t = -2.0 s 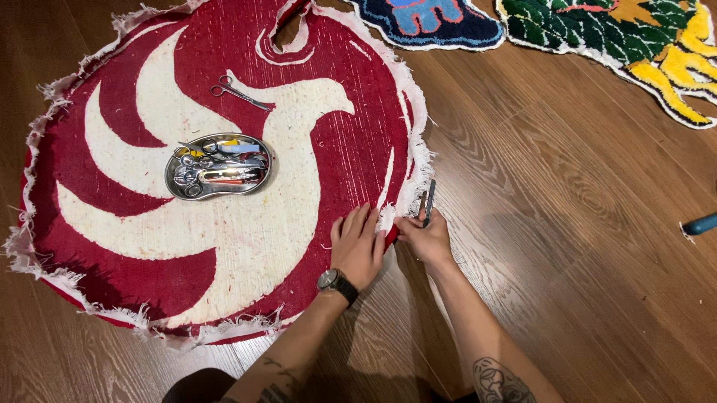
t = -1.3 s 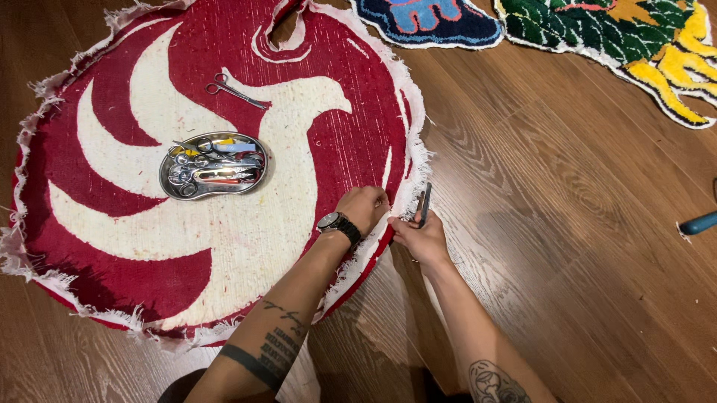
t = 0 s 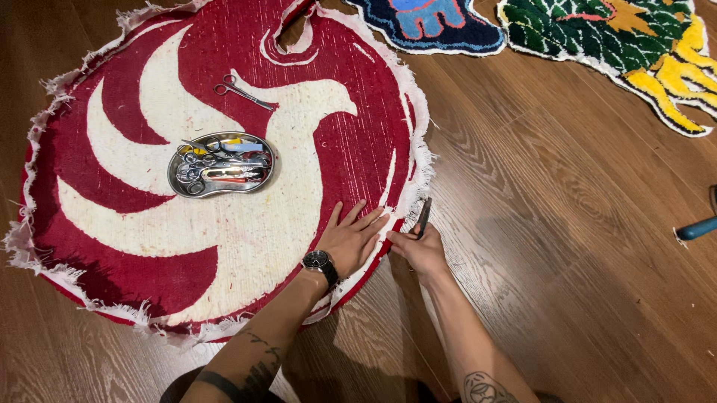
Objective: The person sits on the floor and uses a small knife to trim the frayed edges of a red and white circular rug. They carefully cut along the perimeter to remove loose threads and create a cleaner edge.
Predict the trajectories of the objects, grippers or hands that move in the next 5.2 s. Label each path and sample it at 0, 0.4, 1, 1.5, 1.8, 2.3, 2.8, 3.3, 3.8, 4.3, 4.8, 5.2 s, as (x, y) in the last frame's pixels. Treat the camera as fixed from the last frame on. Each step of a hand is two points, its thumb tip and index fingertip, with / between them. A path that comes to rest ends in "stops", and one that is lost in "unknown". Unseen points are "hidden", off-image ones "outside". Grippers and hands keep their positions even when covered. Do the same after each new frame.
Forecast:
small metal knife: (423, 218) (420, 221) (417, 225) (415, 239) (417, 236) (414, 240) (409, 242) (406, 243) (398, 247) (399, 250) (394, 251) (391, 255)
left hand: (377, 239)/(389, 220) (376, 239)/(389, 219) (375, 237)/(387, 217) (378, 251)/(363, 243) (372, 251)/(366, 249) (369, 251)/(365, 250) (370, 251)/(366, 251) (367, 250)/(365, 251) (367, 251)/(364, 250) (362, 267)/(356, 264) (354, 265)/(354, 264) (353, 262)/(353, 266)
right hand: (386, 233)/(414, 231) (386, 237)/(411, 235) (383, 243)/(406, 242) (384, 246)/(403, 251) (382, 246)/(406, 250) (376, 252)/(402, 252) (375, 255)/(399, 255) (371, 261)/(396, 258) (367, 264)/(389, 263) (366, 268)/(391, 265) (362, 270)/(386, 267) (362, 272)/(385, 269)

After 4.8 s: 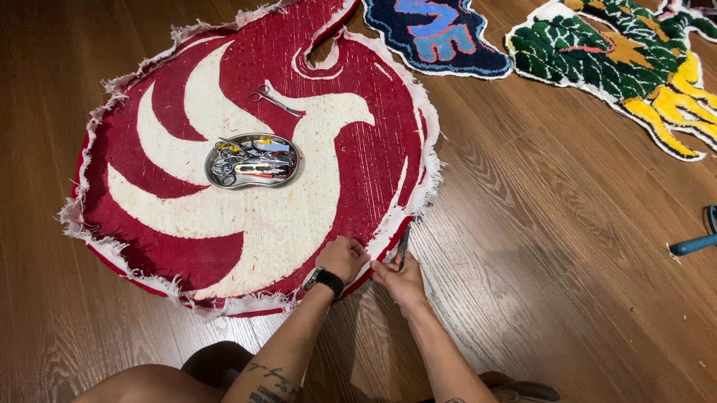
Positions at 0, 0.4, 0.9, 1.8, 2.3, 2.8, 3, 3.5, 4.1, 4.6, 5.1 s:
small metal knife: (402, 246) (400, 249) (400, 254) (392, 258) (389, 263) (387, 262) (387, 263) (384, 266) (383, 269) (382, 269) (349, 253)
left hand: (365, 256)/(365, 257) (364, 254)/(364, 258) (363, 270)/(355, 272) (354, 266)/(350, 267) (352, 272)/(346, 266) (345, 273)/(343, 271) (345, 273)/(343, 271) (346, 274)/(344, 271) (349, 327)/(345, 289) (357, 326)/(341, 283) (328, 297)/(336, 275)
right hand: (372, 262)/(394, 261) (372, 263)/(394, 262) (368, 265)/(390, 267) (364, 269)/(385, 269) (358, 273)/(381, 272) (357, 274)/(379, 271) (351, 275)/(377, 274) (348, 279)/(374, 278) (349, 281)/(370, 283) (349, 282)/(371, 281) (337, 278)/(351, 276)

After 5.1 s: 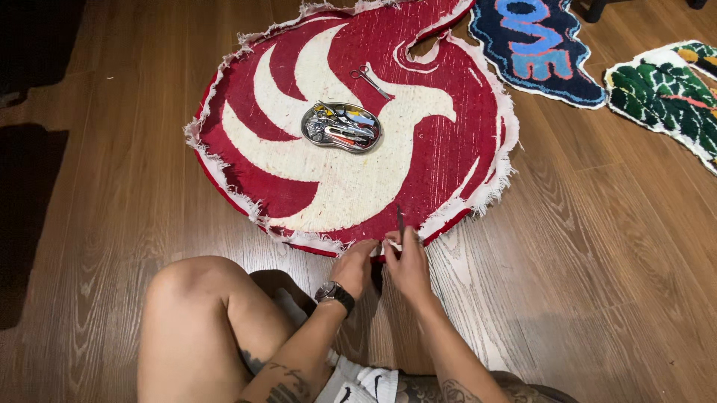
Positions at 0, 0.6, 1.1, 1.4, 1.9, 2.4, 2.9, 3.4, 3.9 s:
red and white circular rug: (351, 130) (351, 130) (351, 130) (352, 129) (347, 129) (301, 135) (293, 131) (296, 129) (299, 130)
small metal knife: (401, 225) (381, 220) (385, 219) (482, 209) (508, 190) (388, 240) (358, 252) (340, 214) (354, 211)
left hand: (368, 263)/(380, 246) (361, 252)/(362, 252) (372, 260)/(369, 247) (377, 223)/(347, 204) (358, 227)/(319, 190) (256, 210)/(259, 180) (322, 269)/(335, 249) (333, 274)/(341, 243) (339, 246)/(340, 239)
right hand: (384, 244)/(397, 245) (381, 254)/(387, 245) (377, 251)/(385, 241) (459, 207)/(472, 210) (472, 200)/(492, 203) (361, 249)/(376, 255) (354, 271)/(357, 248) (349, 245)/(353, 236) (345, 247)/(360, 231)

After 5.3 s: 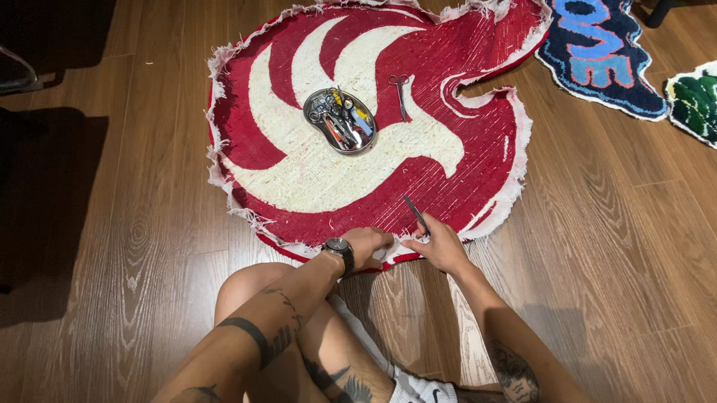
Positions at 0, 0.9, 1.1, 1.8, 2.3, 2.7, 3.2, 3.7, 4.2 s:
small metal knife: (417, 215) (424, 213) (421, 210) (415, 206) (416, 208) (457, 192) (440, 234) (455, 247) (423, 271)
left hand: (380, 268)/(388, 251) (399, 257)/(393, 255) (399, 255)/(396, 251) (394, 253)/(399, 244) (401, 254)/(400, 247) (408, 258)/(416, 252) (417, 253)/(421, 233) (416, 256)/(416, 241) (417, 247)/(409, 237)
right hand: (405, 247)/(422, 235) (412, 256)/(428, 236) (410, 258)/(424, 233) (405, 257)/(420, 230) (417, 253)/(426, 229) (435, 222)/(448, 220) (429, 259)/(441, 255) (439, 267)/(447, 269) (421, 286)/(421, 279)

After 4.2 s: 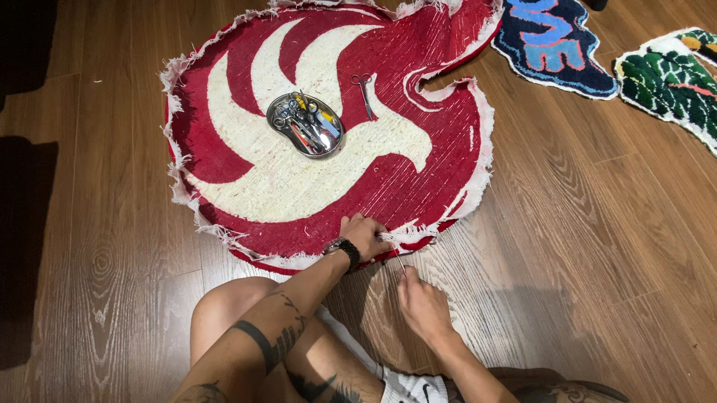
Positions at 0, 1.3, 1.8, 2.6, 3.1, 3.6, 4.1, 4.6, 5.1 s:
small metal knife: (403, 269) (404, 254) stops
right hand: (402, 284)/(402, 277) (405, 276)/(412, 281) (414, 277)/(420, 280) (410, 277)/(417, 278) (408, 271)/(416, 276) (410, 272)/(418, 276) (412, 272)/(419, 277) (410, 270)/(414, 276) (414, 276)/(419, 280)

